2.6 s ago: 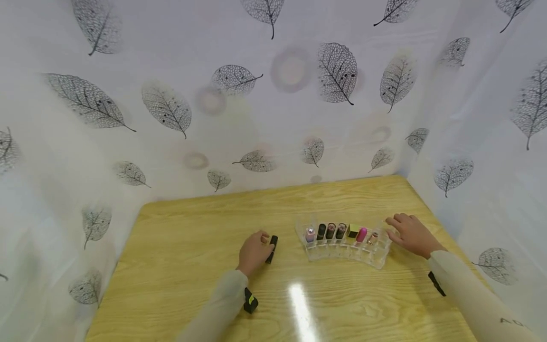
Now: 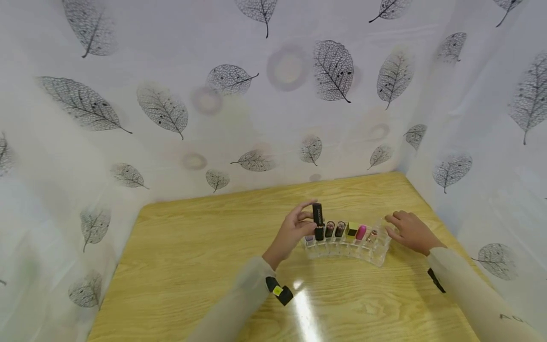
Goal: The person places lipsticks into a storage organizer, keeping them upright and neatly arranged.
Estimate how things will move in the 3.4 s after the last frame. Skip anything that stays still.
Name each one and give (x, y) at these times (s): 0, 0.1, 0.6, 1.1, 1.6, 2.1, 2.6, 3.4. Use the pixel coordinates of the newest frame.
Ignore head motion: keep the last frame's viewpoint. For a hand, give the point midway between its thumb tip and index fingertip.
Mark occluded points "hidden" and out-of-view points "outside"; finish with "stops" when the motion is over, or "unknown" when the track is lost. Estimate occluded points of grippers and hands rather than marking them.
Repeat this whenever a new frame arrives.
black lipstick tube: (318, 220) (325, 222) (366, 222) (389, 223) (394, 232) (388, 236) (387, 237) hidden
left hand: (316, 211) (322, 210) (368, 215) (392, 222) (396, 231) (388, 238) (390, 237) unknown

